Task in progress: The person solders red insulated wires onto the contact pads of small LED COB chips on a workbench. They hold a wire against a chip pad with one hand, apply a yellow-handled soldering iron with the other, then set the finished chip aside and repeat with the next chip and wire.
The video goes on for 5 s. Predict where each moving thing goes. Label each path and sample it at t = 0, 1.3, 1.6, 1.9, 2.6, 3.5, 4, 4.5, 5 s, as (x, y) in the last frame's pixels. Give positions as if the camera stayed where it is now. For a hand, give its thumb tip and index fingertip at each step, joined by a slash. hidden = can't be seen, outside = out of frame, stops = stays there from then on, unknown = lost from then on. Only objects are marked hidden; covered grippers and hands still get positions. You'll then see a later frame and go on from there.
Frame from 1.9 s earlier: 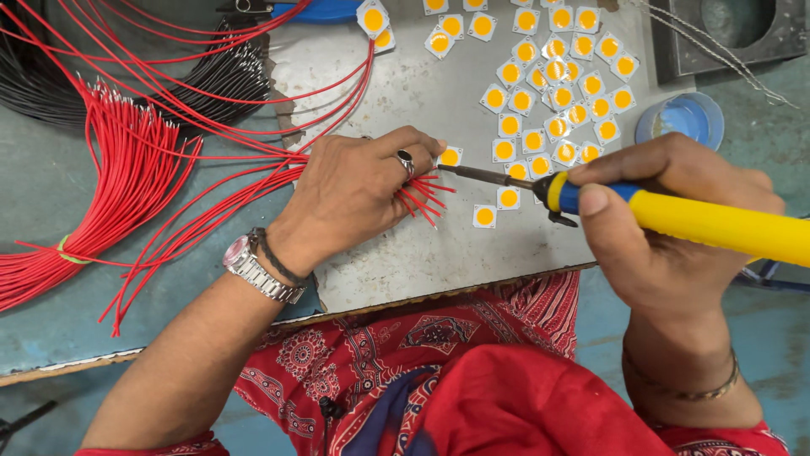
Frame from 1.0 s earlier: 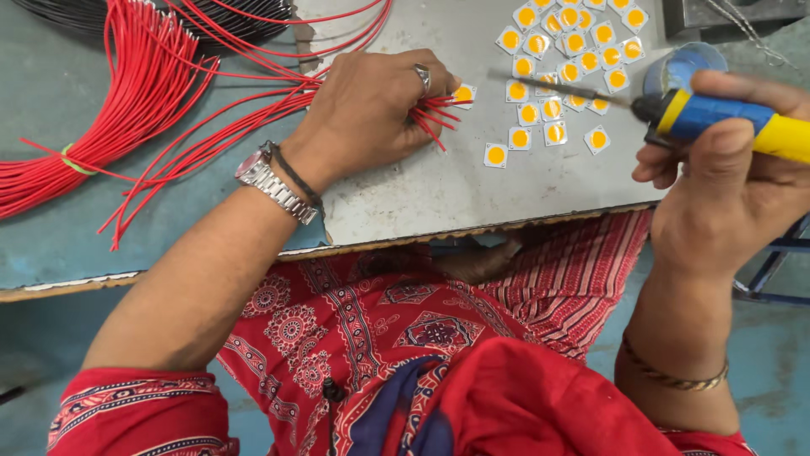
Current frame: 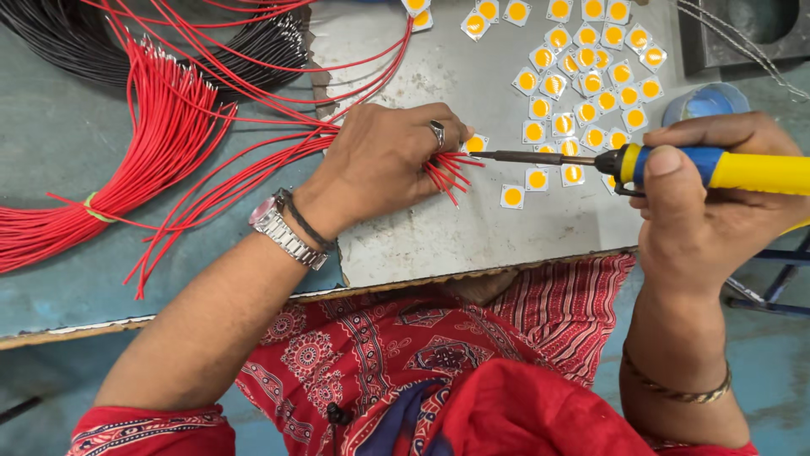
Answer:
yellow-handled soldering iron: (683, 167) (665, 157) (659, 158) (656, 154) (684, 142) (553, 105) (548, 108) (550, 109) (545, 113)
small bunch of red wires: (319, 139) (323, 137) (324, 137) (322, 137) (302, 135) (315, 138) stops
yellow and white LED chip: (475, 144) (474, 147) (474, 145) (475, 146) (441, 23) (434, 15) stops
yellow and white LED chip: (533, 132) (533, 132) (533, 132) (533, 132) (533, 132) (490, 139) (492, 139) (492, 140) (484, 145)
left hand: (449, 161)/(462, 140) (451, 167)/(459, 141) (450, 165)/(461, 141) (450, 163)/(461, 140) (428, 106)/(421, 81) (443, 137)/(439, 121) (455, 152)/(451, 131) (441, 138)/(442, 115) (438, 142)/(436, 128)
right hand: (664, 150)/(670, 150) (629, 143)/(640, 143) (610, 141)/(623, 145) (614, 137)/(627, 135) (638, 141)/(664, 108) (503, 148)/(530, 92) (498, 150)/(528, 95) (500, 147)/(536, 92) (495, 155)/(529, 102)

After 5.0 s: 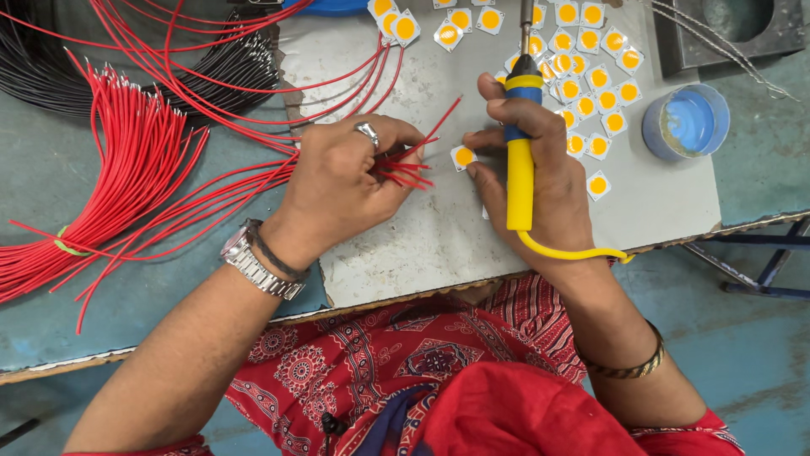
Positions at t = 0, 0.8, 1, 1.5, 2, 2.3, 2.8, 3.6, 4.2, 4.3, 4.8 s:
yellow-handled soldering iron: (521, 124) (606, 154) (710, 160) (639, 206) (635, 198) (633, 179) (644, 181) (632, 178) (633, 171) stops
small bunch of red wires: (290, 165) (304, 161) stops
left hand: (416, 157)/(413, 143) (431, 183)/(450, 154) (425, 178)/(449, 153) (433, 176)/(451, 152) (434, 178)/(450, 151) (437, 179)/(451, 152) (435, 182)/(454, 151) stops
right hand: (475, 166)/(504, 115) (568, 162)/(602, 118) (744, 211)/(728, 164) (656, 207)/(667, 190) (638, 203)/(657, 190) (645, 179)/(653, 168) (661, 185)/(666, 175) (635, 183)/(652, 173) (648, 175)/(656, 163) (642, 174)/(652, 162) (645, 167)/(653, 155)

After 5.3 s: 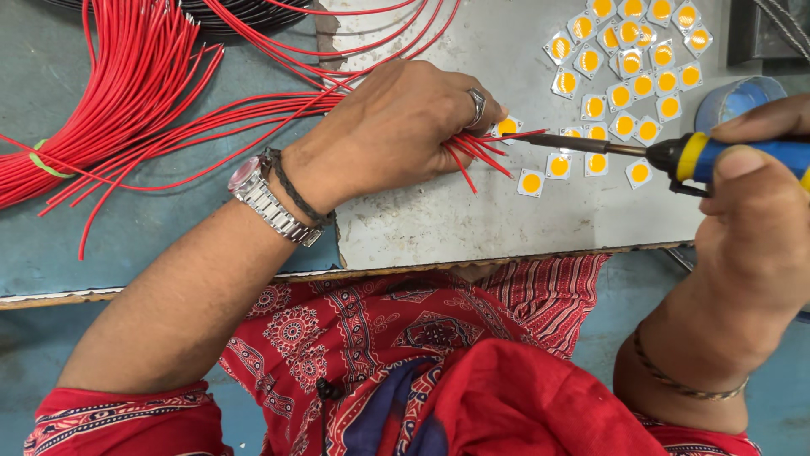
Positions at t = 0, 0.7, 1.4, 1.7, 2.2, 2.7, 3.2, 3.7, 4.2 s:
yellow-handled soldering iron: (709, 160) (595, 145) (615, 64) (589, 60) (587, 76) (582, 78) (750, 144) (697, 177) (685, 170)
small bunch of red wires: (329, 101) (301, 102) (316, 93) (319, 90) (334, 91) stops
yellow and white LED chip: (508, 127) (498, 98) (484, 115) (479, 124) (482, 73) stops
yellow and white LED chip: (532, 182) (516, 143) (536, 114) (524, 99) (505, 115) (502, 120) stops
left hand: (463, 151)/(496, 115) (463, 57)/(456, 44) (461, 85)/(468, 71) (467, 117)/(477, 102) (477, 114)/(476, 102) (471, 142)/(481, 123) (468, 134)/(475, 122) (468, 126)/(492, 113) (465, 127)/(491, 112)
right hand: (755, 177)/(743, 170) (559, 177)/(570, 152) (520, 123)/(584, 51) (520, 120)/(567, 50) (512, 127)/(568, 65) (505, 134)/(563, 74) (780, 210)/(780, 145) (721, 168)/(724, 162) (692, 152)/(699, 153)

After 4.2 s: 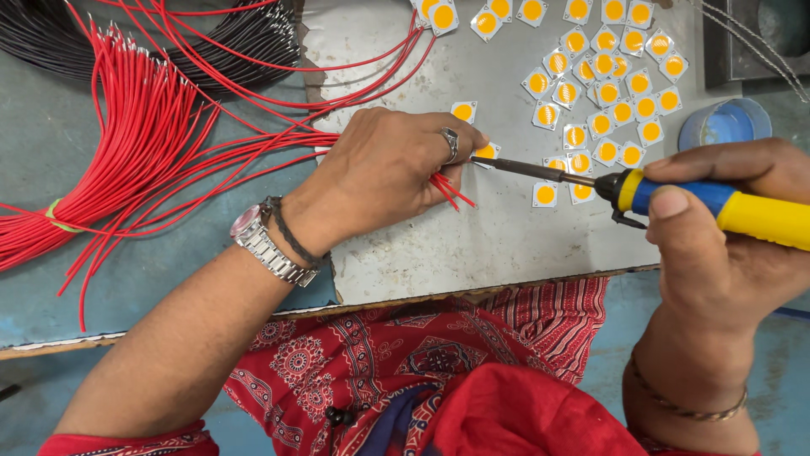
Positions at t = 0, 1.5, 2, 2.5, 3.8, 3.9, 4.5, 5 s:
yellow-handled soldering iron: (664, 199) (662, 188) (706, 191) (605, 165) (598, 141) (594, 140) (596, 139) (603, 132)
small bunch of red wires: (323, 139) (320, 139) (319, 139) (291, 144) (322, 187) (321, 187) (305, 188) (305, 189)
yellow and white LED chip: (463, 113) (463, 113) (463, 113) (449, 72) (485, 104) stops
yellow and white LED chip: (485, 152) (485, 153) (485, 154) (483, 51) stops
yellow and white LED chip: (556, 166) (556, 166) (556, 166) (539, 163) (506, 176) stops
left hand: (452, 162)/(475, 147) (456, 175)/(476, 145) (452, 173)/(473, 146) (445, 113)/(447, 91) (469, 144)/(465, 126) (467, 145)/(467, 126) (442, 120)/(464, 113) (454, 142)/(457, 126)
right hand: (667, 183)/(677, 180) (661, 187)/(673, 181) (749, 204)/(734, 195) (580, 182)/(593, 156) (541, 185)/(586, 140) (540, 186)/(584, 136) (543, 190)/(582, 138) (546, 181)/(600, 128)

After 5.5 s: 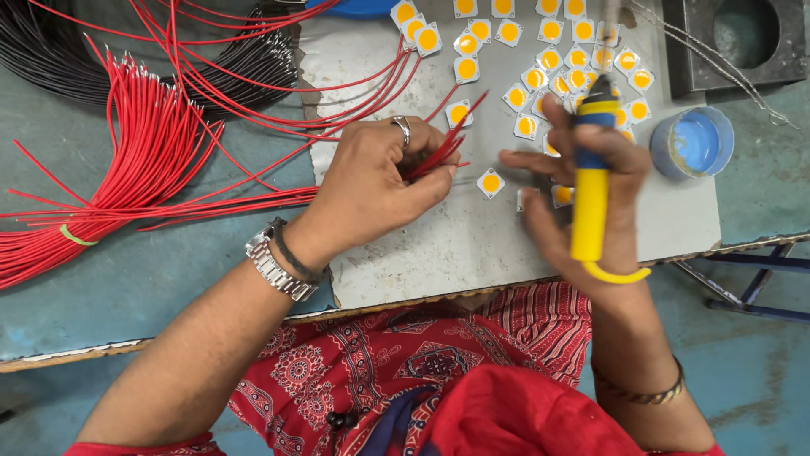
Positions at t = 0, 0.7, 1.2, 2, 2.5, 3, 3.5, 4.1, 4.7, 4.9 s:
yellow-handled soldering iron: (595, 142) (548, 144) (574, 155) (665, 226) (663, 200) (650, 224) (651, 225) (641, 230) (674, 219) (715, 181)
small bunch of red wires: (309, 195) (326, 183) (328, 174) (329, 171) (329, 172) (329, 172) (329, 171) (329, 171) (328, 171) (322, 173)
yellow and white LED chip: (490, 182) (483, 178) (483, 180) (485, 178) (484, 178) (484, 180) (485, 181) (484, 181) (485, 181) (486, 142)
left hand: (446, 172)/(415, 167) (450, 206)/(450, 183) (452, 196)/(473, 174) (449, 204)/(479, 168) (450, 203)/(479, 168) (448, 199)/(481, 166) (450, 198)/(481, 166) (448, 198)/(480, 167) (446, 199)/(477, 168) (456, 176)/(457, 149)
right hand: (530, 192)/(585, 142) (487, 193)/(534, 140) (527, 189)/(569, 151) (711, 234)/(691, 222) (716, 194)/(683, 199) (679, 216)/(674, 210) (679, 222)/(679, 214) (663, 230)/(665, 226) (730, 235)/(708, 223) (765, 239)/(745, 192)

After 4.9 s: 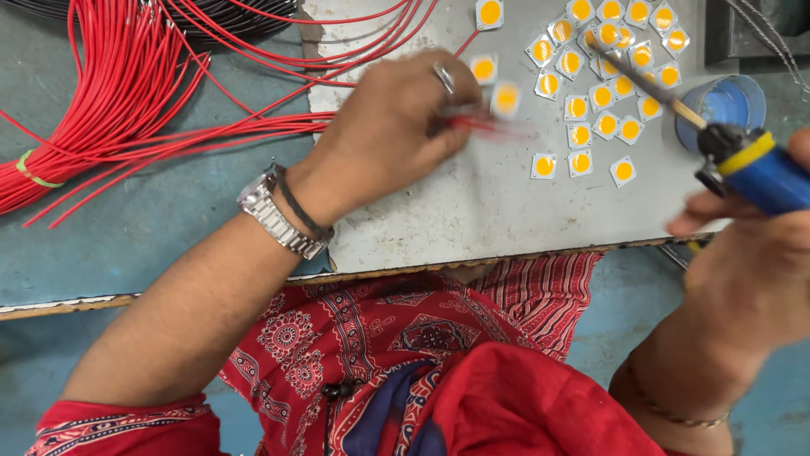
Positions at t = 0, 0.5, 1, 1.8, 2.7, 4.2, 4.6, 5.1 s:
yellow-handled soldering iron: (747, 155) (619, 145) (615, 133) (620, 112) (670, 166) (688, 200) (677, 215) (685, 208)
small bunch of red wires: (321, 122) (309, 129) (319, 131) (337, 136) (347, 138) (350, 132) stops
yellow and white LED chip: (483, 68) (511, 93) (498, 72) (474, 32) stops
yellow and white LED chip: (505, 99) hidden hidden hidden (501, 38) stops
yellow and white LED chip: (544, 166) (532, 161) (531, 163) (526, 150) (518, 160) (522, 152) stops
left hand: (469, 134)/(473, 104) (465, 107)/(467, 84) unknown
right hand: (797, 217)/(776, 169) (560, 175)/(593, 151) (536, 174)/(595, 136) (528, 163)/(602, 112) (616, 178)/(675, 153) (746, 218)/(726, 216) (722, 232)/(709, 220) (727, 223)/(714, 211)

